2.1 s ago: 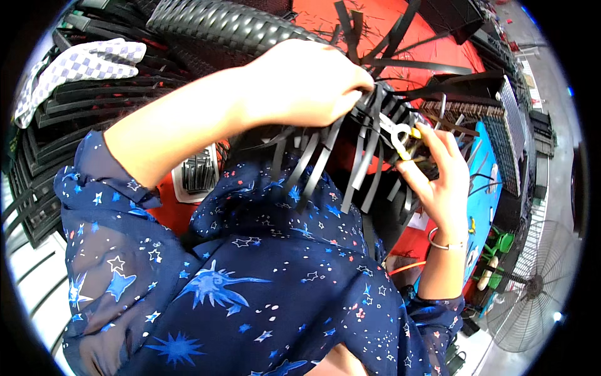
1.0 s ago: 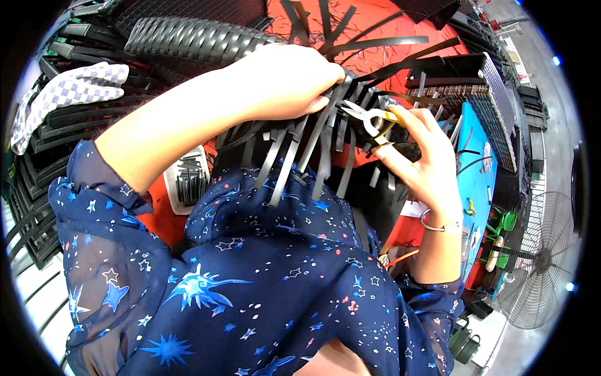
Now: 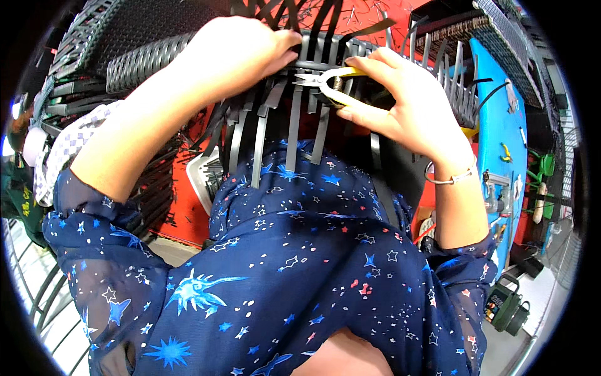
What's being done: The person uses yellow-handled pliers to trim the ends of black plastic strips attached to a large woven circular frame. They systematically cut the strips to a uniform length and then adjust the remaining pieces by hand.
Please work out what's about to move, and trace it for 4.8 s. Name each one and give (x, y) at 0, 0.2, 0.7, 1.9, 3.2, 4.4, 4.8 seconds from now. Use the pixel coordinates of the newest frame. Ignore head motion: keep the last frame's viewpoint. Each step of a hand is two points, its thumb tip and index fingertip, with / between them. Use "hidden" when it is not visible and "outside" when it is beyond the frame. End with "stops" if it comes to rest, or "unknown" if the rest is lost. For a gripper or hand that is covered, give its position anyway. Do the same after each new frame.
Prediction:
yellow-handled pliers: (331, 84) (325, 84) (316, 80) (311, 83) (354, 71) (345, 77) (345, 72)
left hand: (284, 57)/(288, 37) (272, 68)/(268, 58) (269, 69)/(265, 51) (262, 63)/(261, 57) (301, 78)/(296, 58) (295, 92)/(294, 66) (290, 91)/(282, 59)
right hand: (348, 109)/(361, 62) (340, 109)/(356, 70) (326, 102)/(345, 72) (324, 105)/(336, 64) (361, 96)/(372, 66) (353, 105)/(365, 64) (349, 100)/(362, 60)

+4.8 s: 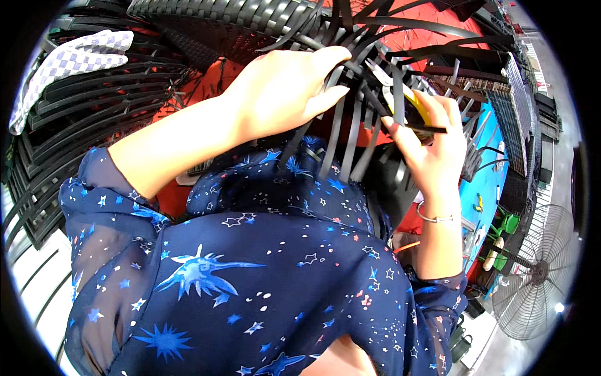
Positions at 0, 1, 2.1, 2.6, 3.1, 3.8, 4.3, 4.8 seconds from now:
yellow-handled pliers: (398, 96) (389, 94) (379, 88) (397, 93) (386, 84) (379, 86) (376, 83) (371, 82)
left hand: (339, 90)/(346, 55) (341, 77)/(342, 59) (329, 97)/(339, 68) (334, 97)/(344, 67) (330, 76)/(335, 38) (328, 70)/(330, 54) (321, 77)/(325, 52) (315, 84)/(321, 58)
right hand: (390, 123)/(419, 93) (382, 120)/(415, 82) (381, 115)/(404, 76) (390, 124)/(422, 81) (382, 121)/(415, 75) (372, 120)/(410, 77) (365, 117)/(403, 74) (370, 112)/(397, 68)

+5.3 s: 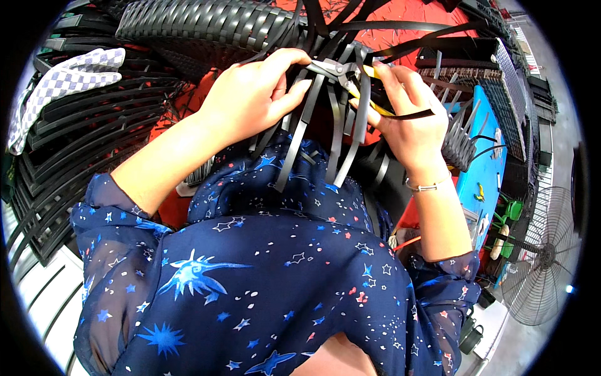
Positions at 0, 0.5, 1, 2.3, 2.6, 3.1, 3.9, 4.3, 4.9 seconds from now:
yellow-handled pliers: (353, 78) (359, 72) (404, 99) (349, 75) (347, 74) (343, 77) (345, 65) (343, 60) (337, 63)
left hand: (301, 87)/(304, 60) (294, 79)/(298, 39) (288, 90)/(295, 55) (305, 98)/(301, 55) (304, 97)/(301, 54) (302, 94)/(298, 52) (300, 94)/(286, 43) (300, 98)/(285, 45) (300, 99)/(283, 45)
right hand: (360, 100)/(380, 65) (360, 95)/(388, 60) (427, 132)/(429, 70) (350, 105)/(376, 64) (348, 102)/(375, 64) (350, 101)/(373, 71) (355, 95)/(377, 54) (359, 96)/(373, 48) (358, 97)/(365, 48)

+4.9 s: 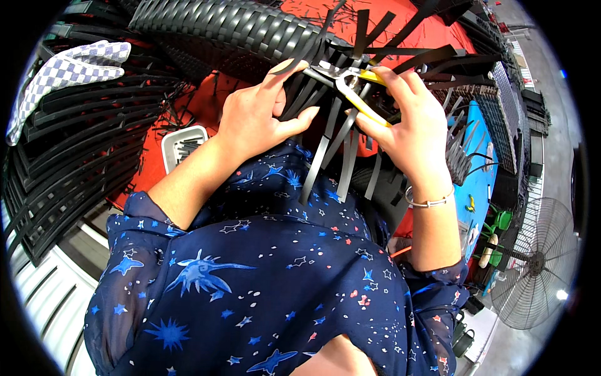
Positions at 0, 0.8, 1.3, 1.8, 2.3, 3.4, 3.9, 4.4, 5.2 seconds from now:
left hand: (313, 113)/(301, 59) (291, 126)/(292, 110) (275, 98)/(278, 88) (284, 81)/(283, 97) (266, 78)/(264, 103) (277, 86)/(285, 71) (272, 85)/(275, 71) (275, 101)/(281, 91) (276, 110)/(280, 100)

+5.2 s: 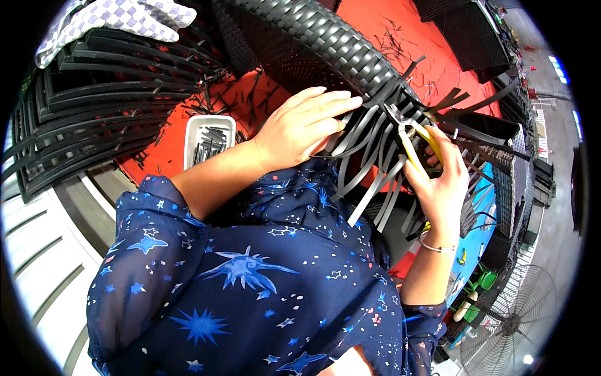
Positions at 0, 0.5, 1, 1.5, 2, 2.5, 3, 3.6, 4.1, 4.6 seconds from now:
yellow-handled pliers: (409, 133) (408, 132) (407, 130) (405, 128) (403, 129) (407, 124) (406, 128) (403, 132) (405, 124) (402, 122)
left hand: (331, 133)/(339, 125) (340, 114)/(349, 105) (362, 83)/(365, 75) (350, 95)/(356, 86) (347, 95)/(352, 86) (347, 94)/(350, 85) (347, 95)/(352, 86) (343, 92)/(349, 84) stops

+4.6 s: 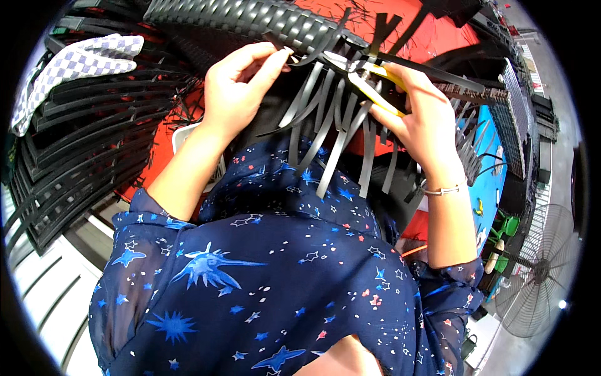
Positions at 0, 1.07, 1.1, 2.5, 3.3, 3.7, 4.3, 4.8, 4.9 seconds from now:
yellow-handled pliers: (362, 73) (367, 72) (367, 71) (352, 74) (372, 86) (485, 182) (434, 128) (375, 92) (368, 88)
left hand: (283, 61)/(286, 52) (262, 60)/(270, 54) (263, 61)/(271, 54) (274, 61)/(278, 53) (280, 63)/(283, 57) (283, 89)/(290, 76) (293, 101)/(303, 86) (310, 69)/(312, 74) (319, 71)/(318, 82)
right hand: (374, 106)/(389, 66) (376, 90)/(389, 80) (376, 90)/(389, 80) (376, 106)/(378, 62) (383, 118)/(401, 75) (457, 176)/(498, 163) (394, 164)/(440, 105) (371, 119)/(390, 107) (369, 106)/(384, 114)

